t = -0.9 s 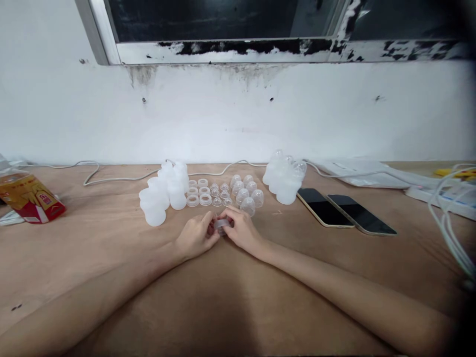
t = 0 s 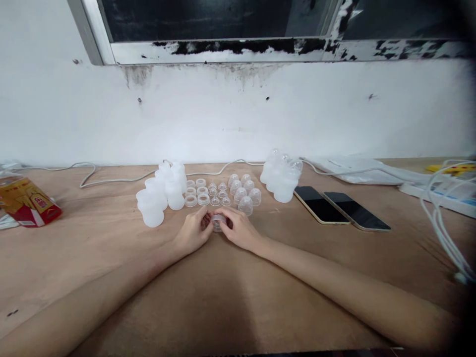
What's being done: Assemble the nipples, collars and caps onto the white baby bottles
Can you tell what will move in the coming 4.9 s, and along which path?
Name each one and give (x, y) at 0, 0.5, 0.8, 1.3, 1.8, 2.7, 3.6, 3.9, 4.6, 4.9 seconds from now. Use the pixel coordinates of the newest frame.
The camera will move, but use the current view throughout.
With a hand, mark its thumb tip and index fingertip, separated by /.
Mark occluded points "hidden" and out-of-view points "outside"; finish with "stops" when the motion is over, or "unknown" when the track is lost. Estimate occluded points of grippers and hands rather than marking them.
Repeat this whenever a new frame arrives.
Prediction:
white baby bottle: (152, 210) (152, 210) (152, 210) (152, 210) (152, 210) (175, 217) (199, 207) (205, 207) (206, 220) (206, 220)
translucent screw collar: (217, 225) (217, 226) (217, 224) (217, 228) (217, 229) (219, 215) (223, 212) (227, 208) (226, 219) (227, 218)
clear silicone nipple: (217, 220) (217, 221) (217, 219) (217, 222) (217, 223) (222, 210) (226, 205) (234, 207) (233, 218) (235, 217)
left hand: (212, 222)/(215, 221) (211, 225)/(213, 223) (211, 222)/(214, 220) (213, 223)/(213, 224) (214, 223)/(213, 223) (183, 224)/(172, 214) (207, 215)/(197, 204) (209, 218)/(205, 203) (208, 223)/(211, 214) (210, 228)/(213, 212)
right hand: (221, 221)/(213, 217) (220, 222)/(213, 219) (222, 223)/(213, 217) (221, 222)/(213, 220) (219, 221)/(211, 223) (222, 208)/(217, 207) (225, 213)/(224, 207) (230, 209)/(233, 202) (228, 227)/(221, 218) (227, 227)/(222, 210)

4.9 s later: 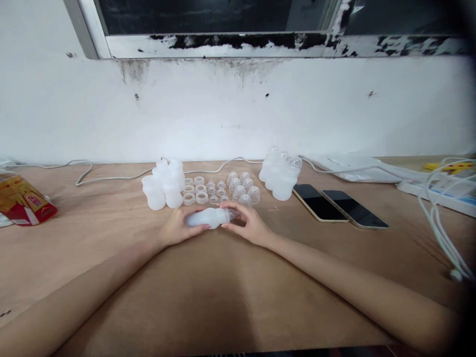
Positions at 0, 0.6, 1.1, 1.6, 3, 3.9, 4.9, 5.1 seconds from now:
right hand: (225, 225)/(220, 208) (223, 224)/(218, 212) (227, 224)/(222, 205) (228, 213)/(222, 201) (226, 215)/(222, 206) (224, 222)/(220, 205) stops

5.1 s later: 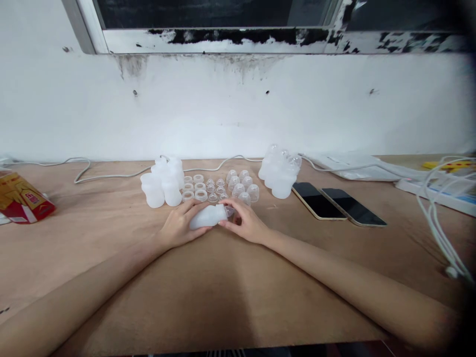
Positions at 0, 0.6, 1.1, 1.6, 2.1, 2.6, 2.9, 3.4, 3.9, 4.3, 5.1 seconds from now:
white baby bottle: (207, 217) (211, 222) (212, 220) (202, 210) (202, 210) (206, 219) (206, 222) (201, 232) (260, 209) (295, 196) (295, 194)
translucent screw collar: (222, 213) (225, 219) (225, 216) (217, 203) (217, 202) (223, 212) (223, 219) (227, 219) (275, 195) (302, 180) (305, 179)
clear silicone nipple: (230, 212) hidden hidden (224, 198) (225, 198) (232, 211) (231, 219) (235, 216) hidden hidden (310, 172)
clear dome cap: (245, 198) (245, 198) (245, 198) (231, 213) (237, 196) (235, 212) (234, 219) (238, 215) (282, 187) (305, 172) (311, 171)
left hand: (209, 226)/(210, 205) (211, 231)/(214, 210) (212, 229)/(214, 209) (208, 218)/(204, 201) (207, 217)/(203, 201) (209, 229)/(211, 206) (212, 233)/(215, 214) (213, 225)/(220, 230) (213, 219)/(211, 209) (211, 218)/(211, 210) unknown
right hand: (222, 223)/(219, 205) (221, 210)/(224, 219) (227, 211)/(226, 216) (228, 216)/(229, 206) (244, 194)/(239, 189) (226, 223)/(224, 203) (227, 230)/(222, 210) (228, 230)/(222, 209) unknown

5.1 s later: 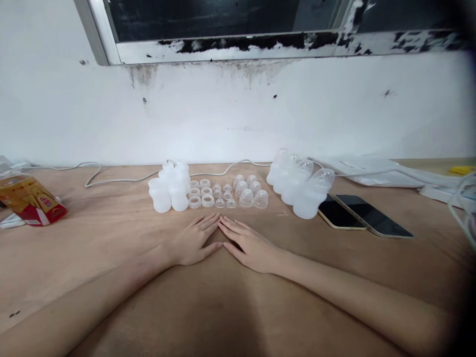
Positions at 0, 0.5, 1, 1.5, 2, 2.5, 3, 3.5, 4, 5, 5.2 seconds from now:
translucent screw collar: (207, 200) (207, 200) (207, 200) (208, 203) (210, 221) (216, 222) (213, 221) (217, 221) (219, 221) (222, 221) (222, 224)
clear silicone nipple: (231, 202) (231, 202) (231, 202) (232, 203) (232, 227) (231, 212) (225, 227) (228, 217) (222, 219) stops
right hand: (225, 244)/(218, 223) (226, 245)/(217, 224) (232, 209)/(231, 193) (232, 202)/(230, 198) (234, 224)/(231, 223) (232, 222)/(223, 218) (228, 228)/(218, 220) (229, 225)/(225, 220) (228, 226)/(217, 219) (226, 222)/(217, 213) (226, 227)/(219, 219)

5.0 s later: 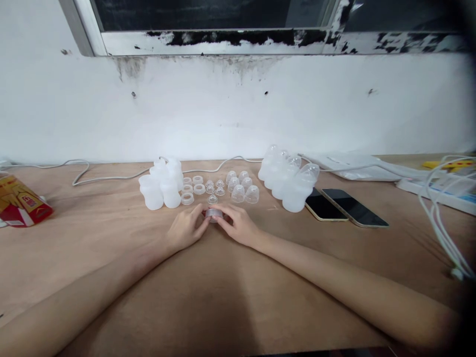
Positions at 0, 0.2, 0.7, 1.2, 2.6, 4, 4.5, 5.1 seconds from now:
left hand: (209, 219)/(209, 215) (208, 222)/(209, 218) (211, 224)/(210, 219) (210, 218)/(210, 214) (209, 220)/(209, 215) (207, 220)/(209, 214) (206, 220)/(210, 215) (182, 186)/(174, 170)
right hand: (217, 217)/(209, 209) (217, 222)/(211, 214) (218, 220)/(212, 218) (217, 217)/(210, 213) (215, 220)/(209, 213) (219, 220)/(206, 210) (218, 219)/(207, 210) (218, 213)/(209, 204)

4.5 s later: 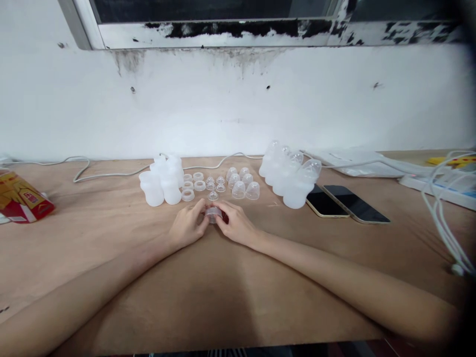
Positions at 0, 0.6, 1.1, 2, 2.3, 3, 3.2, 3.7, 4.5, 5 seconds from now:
translucent screw collar: (213, 217) (217, 209) (217, 206) (225, 199) (227, 194) (226, 199) (224, 203) (222, 202) (224, 204) (224, 206)
clear silicone nipple: (213, 212) (218, 207) (219, 205) (227, 198) (229, 193) (232, 197) (232, 201) (231, 200) (232, 202) (232, 204)
white baby bottle: (172, 190) (175, 190) (178, 194) (203, 200) (206, 205) (204, 208) (203, 208) (203, 205) (205, 208) (205, 209)
left hand: (206, 216)/(210, 212) (182, 182)/(174, 166) (187, 186)/(180, 173) (209, 214)/(205, 192) (210, 217)/(205, 189) (204, 209)/(203, 204) (207, 214)/(204, 203) stops
right hand: (218, 215)/(207, 206) (218, 209)/(210, 201) (218, 202)/(212, 198) (226, 194)/(225, 192) (233, 189)/(230, 187) (223, 208)/(227, 190) (222, 207)/(221, 198) (224, 206)/(222, 196) (225, 200)/(222, 201) (223, 205)/(226, 202)

